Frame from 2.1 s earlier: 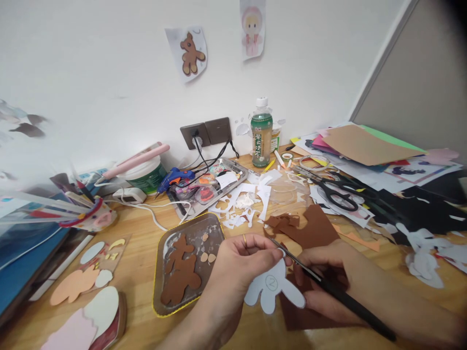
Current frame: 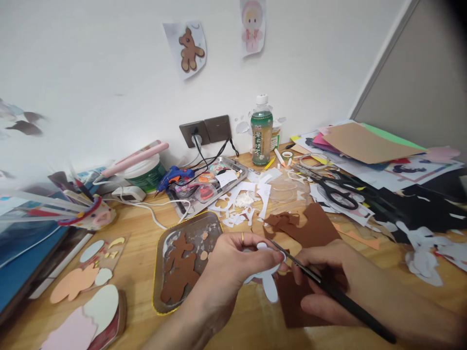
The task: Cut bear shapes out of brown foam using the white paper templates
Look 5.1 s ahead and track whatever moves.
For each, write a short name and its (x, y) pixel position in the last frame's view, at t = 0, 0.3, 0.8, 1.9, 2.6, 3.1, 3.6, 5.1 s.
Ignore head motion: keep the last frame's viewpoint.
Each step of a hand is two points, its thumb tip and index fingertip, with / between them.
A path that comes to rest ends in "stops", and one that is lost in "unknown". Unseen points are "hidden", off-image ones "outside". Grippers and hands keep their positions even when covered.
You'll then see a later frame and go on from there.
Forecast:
black-handled scissors: (320, 281) (319, 282) (319, 283) (318, 279) (319, 280) (319, 242) (314, 231) (317, 242)
white paper bear template: (265, 273) (264, 273) (261, 274) (257, 270) (256, 272) (256, 230) (256, 235) hidden
left hand: (286, 254)/(284, 259) (286, 256)/(285, 260) (285, 262)/(282, 262) (280, 256)/(277, 259) (281, 262)/(273, 260) (257, 230)/(263, 217) (255, 229)/(257, 222) (268, 262)/(294, 269)
right hand: (299, 306)/(310, 295) (297, 306)/(309, 299) (300, 308)/(312, 304) (303, 305)/(316, 303) (303, 307)/(319, 304) (291, 253)/(294, 246) (317, 235)/(306, 220) (298, 288)/(281, 283)

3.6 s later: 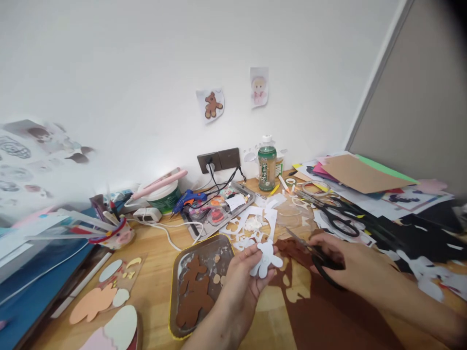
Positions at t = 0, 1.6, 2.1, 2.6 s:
black-handled scissors: (318, 257) (321, 270) stops
white paper bear template: (266, 259) hidden (306, 295) (297, 284)
small brown foam bear: hidden (278, 274) (293, 302) (300, 268)
left hand: (265, 253)/(266, 246) (279, 280)/(301, 288) (301, 299)/(312, 287) (294, 272)/(302, 280)
right hand: (321, 260)/(310, 246) (305, 304)/(291, 302) (301, 301)/(304, 312) (301, 290)/(296, 301)

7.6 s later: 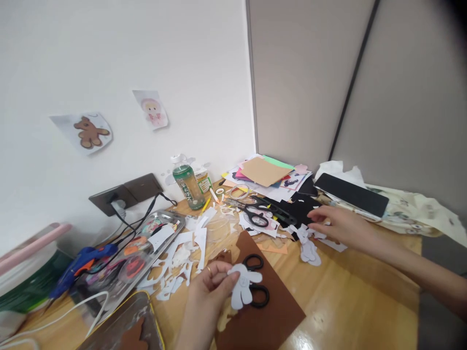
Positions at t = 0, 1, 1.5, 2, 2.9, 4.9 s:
white paper bear template: (244, 285) (246, 274) (242, 267) (234, 251) (222, 243) hidden
bunch of white paper templates: (309, 247) (309, 252) (311, 243) (246, 252) (228, 242) (189, 258)
left hand: (244, 270)/(235, 276) (250, 275)/(237, 262) (245, 276)/(236, 264) (244, 257)/(237, 248) (218, 240)/(218, 240) unknown
right hand: (310, 224)/(308, 221) (313, 247)/(300, 253) (307, 241)/(314, 249) (235, 244)/(239, 243) (231, 247)/(227, 244) (189, 243)/(182, 261)

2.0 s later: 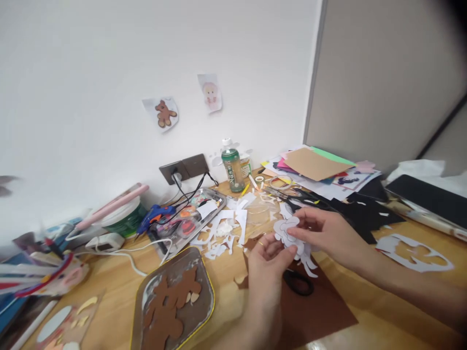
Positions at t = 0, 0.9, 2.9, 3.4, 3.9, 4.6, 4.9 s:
white paper bear template: (285, 236) (271, 225) hidden hidden hidden hidden hidden
brown foam sheet: (305, 299) (305, 299) hidden hidden (310, 296) (299, 315) (299, 315)
bunch of white paper templates: (296, 240) (275, 227) (239, 231) hidden hidden hidden hidden
pile of white paper scraps: (226, 227) (226, 227) (226, 227) (226, 227) (226, 227) (229, 225) (232, 219)
brown foam offcut: hidden hidden (251, 240) (252, 256) (230, 206) (229, 218) hidden
left hand: (300, 243)/(287, 234) (269, 222)/(268, 222) unknown
right hand: (287, 230)/(290, 230) (281, 232)/(275, 228) (243, 218)/(234, 232) (257, 259)/(254, 262) (225, 206)/(219, 205) (235, 208)/(227, 214) (244, 197)/(224, 216)

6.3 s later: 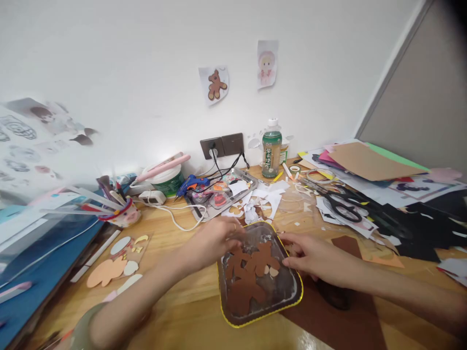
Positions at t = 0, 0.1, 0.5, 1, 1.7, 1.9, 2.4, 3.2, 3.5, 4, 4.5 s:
small brown foam bear: (263, 259) (262, 268) (253, 274) (260, 245) (266, 236) (260, 242) (246, 244) (239, 273) (238, 269) stops
small brown foam bear: (236, 262) (236, 264) (235, 268) (234, 273) (232, 268) (227, 256) (233, 240) (234, 272) hidden hidden hidden
yellow-rimmed metal tray: (258, 274) (255, 285) (255, 286) (256, 282) stops
left hand: (242, 241)/(249, 238) (241, 267)/(249, 250) (234, 311)/(243, 254) (236, 292)/(248, 273) (230, 282)/(246, 263) (234, 264)/(232, 262) (246, 245)/(245, 236) (237, 284)/(249, 263) (248, 250)/(261, 220) (266, 192)/(268, 192) (259, 201)/(258, 194)
right hand: (284, 262)/(271, 248) (286, 265)/(277, 256) (264, 284)/(248, 262) (259, 245)/(259, 254) (267, 232)/(262, 237) (262, 238)/(256, 244) (249, 240)/(246, 246) (264, 251)/(266, 261) (253, 245)/(250, 257) (297, 188)/(294, 192) (331, 230)/(330, 238)

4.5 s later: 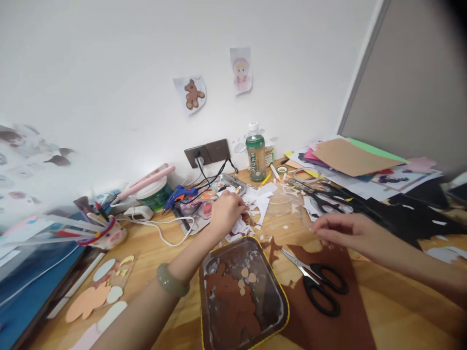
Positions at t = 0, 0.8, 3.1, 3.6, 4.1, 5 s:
black-handled scissors: (315, 278) (314, 246) hidden hidden hidden hidden
yellow-rimmed metal tray: (242, 295) (242, 295) hidden hidden (200, 284) (230, 254)
brown foam sheet: (326, 299) (307, 263) (282, 259) stops
pile of white paper scraps: (250, 209) (255, 205) (230, 222) (257, 194) (260, 197) (266, 194)
right hand: (312, 232)/(313, 240) (321, 309)/(294, 263) (206, 281)/(193, 274) (244, 222)/(237, 217) (246, 236)/(237, 235) (235, 240)/(227, 232)

